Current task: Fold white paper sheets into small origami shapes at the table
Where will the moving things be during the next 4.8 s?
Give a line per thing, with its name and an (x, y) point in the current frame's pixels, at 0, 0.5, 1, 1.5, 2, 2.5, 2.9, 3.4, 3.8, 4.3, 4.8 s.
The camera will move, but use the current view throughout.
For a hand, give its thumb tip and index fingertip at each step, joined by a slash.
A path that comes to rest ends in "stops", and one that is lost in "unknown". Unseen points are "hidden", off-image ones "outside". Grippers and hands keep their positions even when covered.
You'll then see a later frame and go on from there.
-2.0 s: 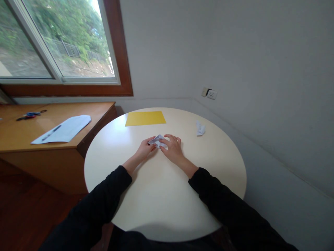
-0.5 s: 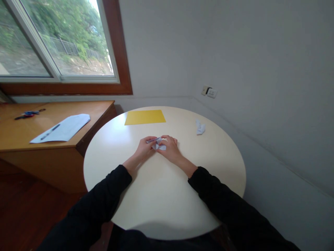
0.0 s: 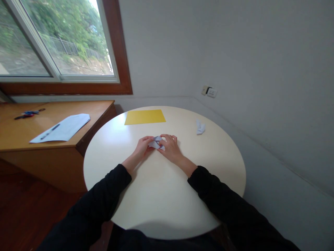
left hand: (156, 139)/(155, 139) (155, 138)/(153, 140) (155, 141)/(152, 146) (153, 140)/(151, 145) (156, 139)/(159, 140) (157, 138)/(161, 140) (160, 142)/(160, 145) (159, 138)/(161, 137) (155, 135)/(156, 138) (151, 132)/(152, 138) (149, 133)/(151, 135)
right hand: (158, 147)/(158, 147) (159, 146)/(158, 147) (158, 146)/(158, 149) (160, 144)/(156, 146) (161, 139)/(158, 142) (161, 139)/(159, 141) (163, 141)/(162, 140) (161, 141)/(161, 142) (161, 142)/(160, 143) (163, 139)/(162, 141) (165, 137)/(166, 139)

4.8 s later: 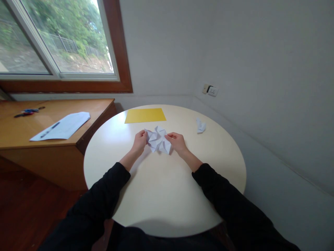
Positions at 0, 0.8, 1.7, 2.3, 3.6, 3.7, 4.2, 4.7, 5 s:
creased white paper sheet: (158, 140) (158, 139) (156, 136) (160, 134) (158, 129) (158, 129) (158, 131) stops
left hand: (149, 132)/(151, 134) (147, 132)/(149, 134) (145, 133)/(145, 132) (152, 133)/(151, 134) (155, 133)/(153, 140) (155, 133)/(153, 139) (162, 139)/(160, 136) (164, 141)/(162, 141) (165, 141)/(162, 144)
right hand: (165, 136)/(166, 137) (166, 136)/(167, 137) (168, 134)/(169, 136) (170, 133)/(170, 134) (165, 132)/(165, 137) (165, 132)/(165, 137) (162, 137)/(162, 137) (159, 138)/(158, 139) (158, 140)/(156, 139)

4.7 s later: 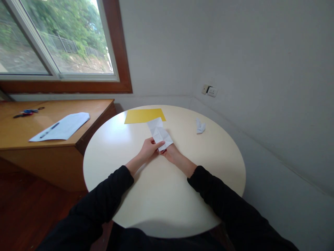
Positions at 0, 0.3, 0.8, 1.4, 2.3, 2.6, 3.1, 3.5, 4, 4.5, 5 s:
creased white paper sheet: (160, 134) (159, 133) (160, 133) (163, 131) (158, 131) (158, 131) (157, 131) (158, 131) (159, 130) (163, 130) (165, 130)
left hand: (165, 142)/(163, 142) (166, 142)/(162, 145) (161, 140)/(161, 139) (154, 136)/(154, 133) (148, 138)/(147, 132) (149, 131)/(149, 133) (146, 130)/(146, 134) (144, 129)/(144, 134) (147, 129)/(148, 132) (151, 136)/(147, 136) (151, 140)/(148, 136)
right hand: (159, 139)/(159, 140) (159, 141)/(157, 140) (166, 136)/(167, 134) (176, 132)/(179, 129) (167, 136)/(168, 131) (165, 138)/(166, 134) (168, 136)/(169, 133) (173, 133)/(174, 132) (176, 133)/(177, 131) (178, 133)/(180, 131) (181, 133)/(182, 130)

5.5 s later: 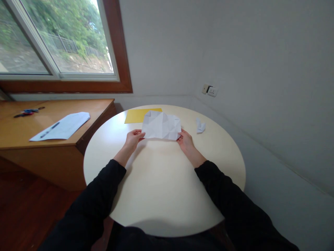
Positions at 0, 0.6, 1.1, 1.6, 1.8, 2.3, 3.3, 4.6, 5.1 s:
creased white paper sheet: (161, 126) (157, 125) (156, 123) (156, 125) (156, 130) (152, 135) (153, 143) (156, 142) (156, 142)
left hand: (146, 133)/(142, 132) (142, 132)/(139, 129) (137, 130)/(135, 126) (138, 130)/(137, 127) (139, 133)/(139, 131) (138, 136)/(137, 130) (144, 133)/(143, 130) (142, 130)/(141, 125) (141, 131)/(141, 127)
right hand: (178, 134)/(179, 128) (173, 137)/(174, 127) (174, 133)/(176, 127) (175, 132)/(176, 128) (172, 133)/(173, 127) (170, 137)/(169, 128) (168, 138)/(167, 132) (175, 131)/(175, 133) (175, 131)/(174, 133)

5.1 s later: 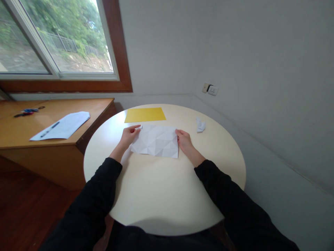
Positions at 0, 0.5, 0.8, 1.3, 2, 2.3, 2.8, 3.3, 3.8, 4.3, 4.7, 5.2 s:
left hand: (141, 130)/(141, 126) (141, 130)/(140, 128) (141, 130)/(140, 129) (140, 129)/(138, 130) (139, 128)/(136, 135) (140, 132)/(138, 138) (140, 136)/(140, 140) (142, 135)/(141, 139) (140, 132)/(139, 134) (150, 124)/(155, 123) (145, 129)/(148, 127) (149, 129)/(151, 126)
right hand: (175, 130)/(174, 132) (175, 130)/(174, 133) (174, 130)/(174, 133) (174, 130)/(174, 134) (175, 129)/(175, 133) (177, 131)/(176, 129) (178, 135)/(176, 130) (157, 139)/(155, 131) (151, 148)/(152, 138) (146, 152)/(153, 137) (147, 150)/(155, 136) (154, 143)/(156, 135)

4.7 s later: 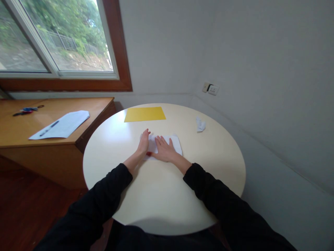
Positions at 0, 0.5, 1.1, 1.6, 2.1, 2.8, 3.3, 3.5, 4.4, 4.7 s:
left hand: (146, 132)/(149, 129) (149, 132)/(151, 129) (155, 136)/(155, 132) (162, 146)/(159, 138) (162, 148)/(159, 140) (161, 152)/(159, 144) (161, 152)/(160, 146) (161, 152)/(160, 146) (159, 152)/(160, 148) (159, 157)/(161, 153)
right hand: (148, 151)/(155, 138) (154, 145)/(156, 137) (158, 141)/(161, 134) (164, 138)/(168, 132) (166, 137)/(170, 131) unknown

